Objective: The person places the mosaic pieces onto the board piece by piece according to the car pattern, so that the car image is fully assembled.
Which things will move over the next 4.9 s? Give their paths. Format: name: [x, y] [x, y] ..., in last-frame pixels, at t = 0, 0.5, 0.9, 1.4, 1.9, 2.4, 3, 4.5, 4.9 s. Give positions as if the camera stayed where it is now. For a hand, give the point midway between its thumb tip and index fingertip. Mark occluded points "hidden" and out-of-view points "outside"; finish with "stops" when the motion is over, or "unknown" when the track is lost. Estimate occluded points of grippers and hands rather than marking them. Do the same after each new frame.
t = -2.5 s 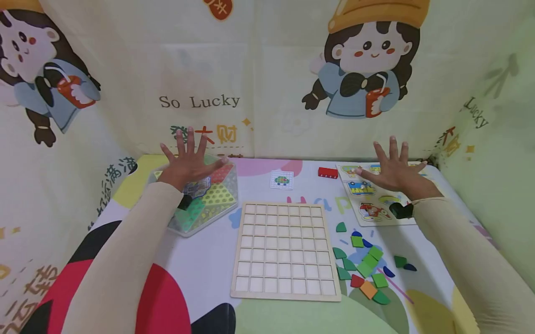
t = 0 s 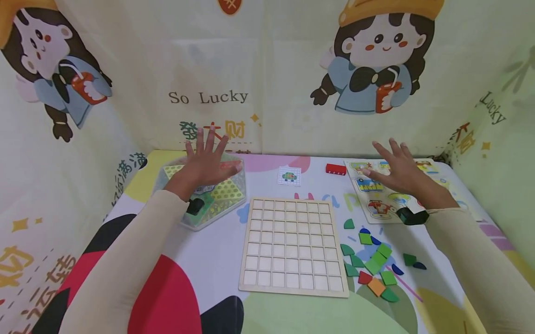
dark green quarter-circle tile: [349, 224] [349, 224] [349, 224] [349, 224] [349, 224] [348, 223] [350, 220] [298, 213] [283, 217]
left hand: [230, 151] [229, 168] [238, 191] [249, 231] [253, 253] [252, 255] unknown
right hand: [373, 157] [372, 166] [365, 186] [356, 205] [351, 218] [351, 225] [351, 223] [298, 213] [283, 215]

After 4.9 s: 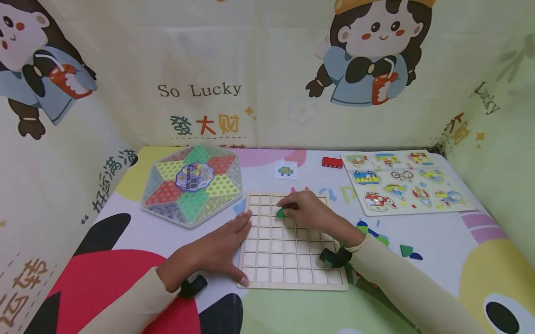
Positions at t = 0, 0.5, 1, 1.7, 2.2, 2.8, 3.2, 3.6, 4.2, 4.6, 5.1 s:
light green square tile: [362, 231] [362, 231] [362, 231] [362, 231] [362, 231] [362, 231] [362, 231] [362, 230] [362, 231] [363, 231] [347, 216]
right hand: [281, 211] [275, 219] [276, 220] [280, 218] [313, 212] [353, 218] [366, 226] [361, 231] [361, 234] [361, 233] [346, 215]

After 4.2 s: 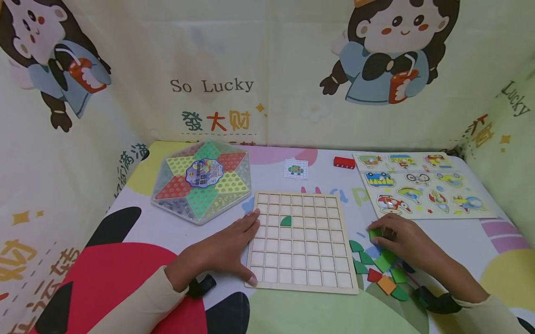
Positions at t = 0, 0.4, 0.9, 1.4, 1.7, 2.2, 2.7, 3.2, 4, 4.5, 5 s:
light green square tile: [375, 235] [376, 235] [359, 219] [324, 216] [312, 212] [298, 218] stops
right hand: [373, 238] [374, 237] [359, 218] [327, 216] [314, 212] [299, 216] [298, 219] [299, 218] [319, 218] [339, 230] [352, 240]

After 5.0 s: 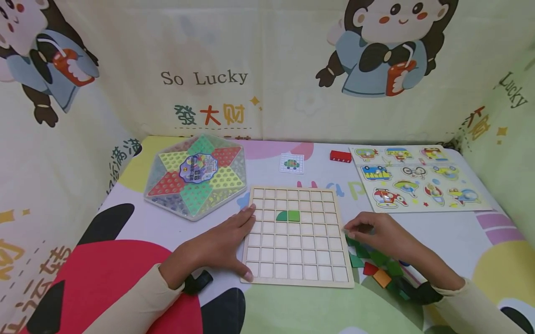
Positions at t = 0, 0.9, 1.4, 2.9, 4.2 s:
dark green quarter-circle tile: [352, 240] [352, 237] [352, 227] [309, 215] [306, 217]
right hand: [348, 235] [352, 239] [353, 228] [310, 213] [304, 215]

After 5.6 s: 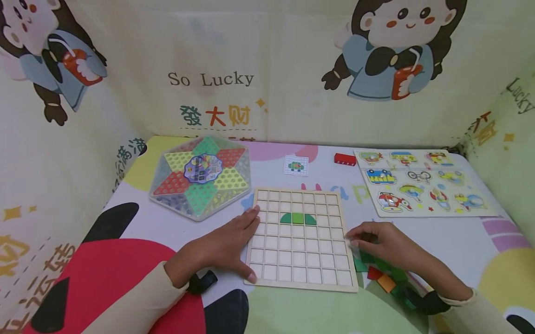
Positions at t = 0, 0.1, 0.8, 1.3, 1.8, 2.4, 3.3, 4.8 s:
dark green quarter-circle tile: [367, 257] [367, 257] [366, 254] [366, 253] [366, 249] [348, 229] [303, 224] [271, 230]
right hand: [352, 242] [353, 243] [363, 259] [365, 257] [364, 254] [349, 233] [305, 224] [269, 230]

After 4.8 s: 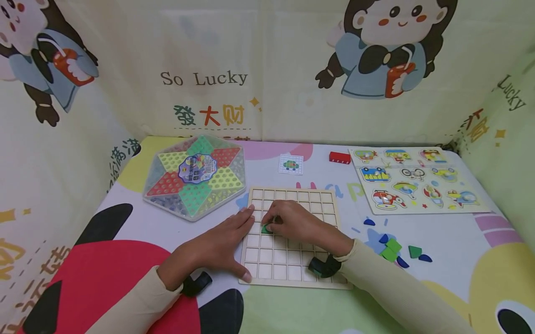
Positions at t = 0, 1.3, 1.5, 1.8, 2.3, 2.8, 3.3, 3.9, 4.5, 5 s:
light green square tile: [394, 246] [394, 246] [394, 246] [394, 246] [394, 246] [393, 243] [392, 243] [389, 244] [369, 224] [327, 219]
right hand: [264, 229] [327, 231] [340, 236] [366, 244] [402, 239] [396, 244] [396, 247] [392, 245] [369, 224] [328, 218]

